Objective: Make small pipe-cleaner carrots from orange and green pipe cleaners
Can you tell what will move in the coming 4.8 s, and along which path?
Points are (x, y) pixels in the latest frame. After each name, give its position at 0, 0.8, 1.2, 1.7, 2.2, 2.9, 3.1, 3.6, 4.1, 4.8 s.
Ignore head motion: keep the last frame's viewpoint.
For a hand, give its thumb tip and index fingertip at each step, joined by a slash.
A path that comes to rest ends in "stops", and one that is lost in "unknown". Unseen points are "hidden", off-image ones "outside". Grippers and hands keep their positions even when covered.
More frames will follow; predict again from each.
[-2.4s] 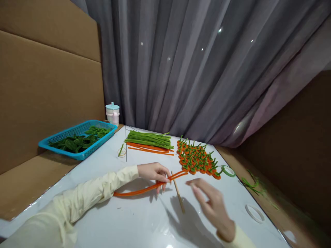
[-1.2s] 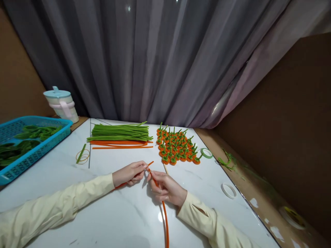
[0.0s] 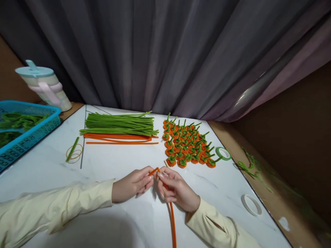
orange pipe cleaner: (153, 172) (153, 177) (151, 182) (156, 173) stops
orange pipe cleaner: (172, 217) (173, 221) (169, 212) (171, 215) (174, 225) (177, 229) (177, 229) (176, 229) (172, 226) (174, 223)
left hand: (156, 174)/(153, 183) (155, 179)/(151, 188) (156, 182)/(152, 191) (154, 176)/(150, 185) (154, 174)/(151, 184) (154, 176)/(148, 186) (155, 176)/(145, 186) (155, 176)/(146, 187) (156, 173)/(145, 184) (155, 172)/(147, 185)
right hand: (160, 174)/(160, 178) (157, 180)/(156, 188) (157, 179)/(159, 187) (156, 177)/(155, 184) (157, 176)/(156, 182) (157, 178)/(156, 183) (156, 179)/(154, 184) (156, 179)/(154, 185) (156, 177)/(155, 190) (156, 176)/(154, 176)

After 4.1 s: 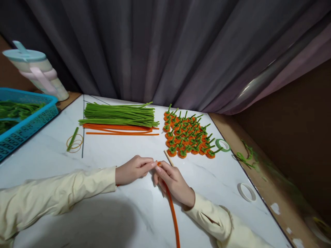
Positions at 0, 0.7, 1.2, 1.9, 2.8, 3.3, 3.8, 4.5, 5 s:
orange pipe cleaner: (173, 209) (175, 207) (180, 211) (179, 213) (182, 216) (182, 216) (183, 218) stops
left hand: (157, 163)/(146, 172) (157, 162)/(148, 173) (156, 163)/(146, 174) (156, 161)/(151, 172) (156, 163)/(151, 174) (156, 163)/(151, 175) (156, 164)/(153, 173) (155, 164)/(151, 174) (155, 162)/(156, 166)
right hand: (157, 166)/(156, 178) (157, 165)/(156, 165) (159, 168)/(153, 163) (160, 164)/(155, 158) (163, 169)/(155, 158) (164, 170)/(156, 157) (163, 172)/(156, 157) (160, 172)/(154, 160) (160, 167)/(158, 169)

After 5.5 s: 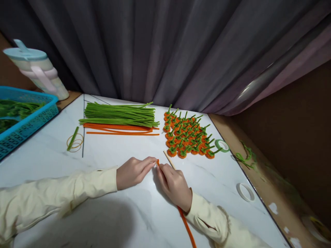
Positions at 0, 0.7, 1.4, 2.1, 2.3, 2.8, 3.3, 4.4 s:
orange pipe cleaner: hidden hidden hidden (89, 160) (94, 159) (112, 154) stops
orange pipe cleaner: (184, 218) (183, 217) (183, 216) (183, 216) (183, 217) (185, 216) (185, 217) (195, 226)
left hand: (153, 165)/(158, 162) (152, 165)/(156, 164) (150, 165)/(156, 164) (153, 167)/(154, 170) (153, 168)/(153, 172) (148, 167)/(151, 171) (144, 169)/(150, 172) (144, 172)/(149, 174)
right hand: (160, 170)/(157, 172) (160, 169)/(158, 155) (161, 170)/(157, 159) (160, 170)/(155, 167) (158, 170)/(154, 169) (157, 171)/(153, 171) (155, 171)/(153, 173) (155, 173)/(158, 178)

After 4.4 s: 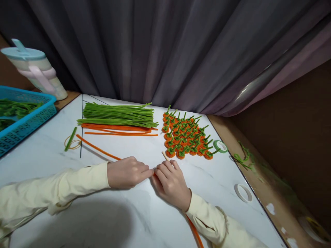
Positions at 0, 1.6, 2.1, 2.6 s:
orange pipe cleaner: (111, 156) (115, 150) (122, 157) (142, 157)
orange pipe cleaner: (192, 226) (196, 227) (190, 224) (194, 233)
left hand: (142, 173)/(148, 175) (138, 174)/(137, 177) unknown
right hand: (153, 174)/(157, 179) (154, 188)/(158, 195) (154, 187)/(162, 194) (177, 178)/(173, 180)

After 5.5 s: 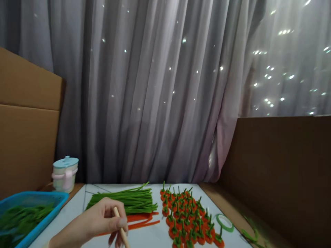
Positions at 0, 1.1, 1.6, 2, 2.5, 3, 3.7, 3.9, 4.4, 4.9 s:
wooden stick: (122, 231) (124, 243) (151, 237) outside outside outside outside outside outside outside
orange pipe cleaner: hidden hidden hidden outside outside (204, 245) (177, 228) (177, 229) outside outside
orange pipe cleaner: hidden hidden hidden outside outside (234, 247) outside outside (210, 247) outside
left hand: (130, 218)/(123, 229) (136, 238)/(131, 243) (142, 212)/(141, 218) (152, 243)/(153, 245) outside outside outside outside outside/(158, 235) outside

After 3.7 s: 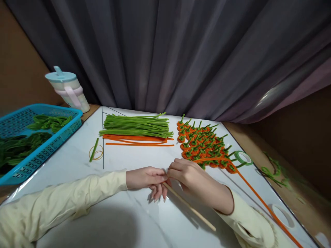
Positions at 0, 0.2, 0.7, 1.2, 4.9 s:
wooden stick: (189, 206) (193, 209) (205, 222) (213, 215) (176, 220)
orange pipe cleaner: (199, 161) (198, 162) (172, 176) (181, 196) (186, 193)
orange pipe cleaner: (264, 203) (264, 206) (256, 198) outside outside
left hand: (169, 176)/(166, 185) (170, 182)/(169, 185) (170, 188)/(175, 161) (176, 209)/(180, 187) (150, 200)/(146, 191)
right hand: (178, 176)/(172, 183) (175, 177)/(170, 183) (183, 171)/(172, 174) (188, 198)/(174, 186) unknown

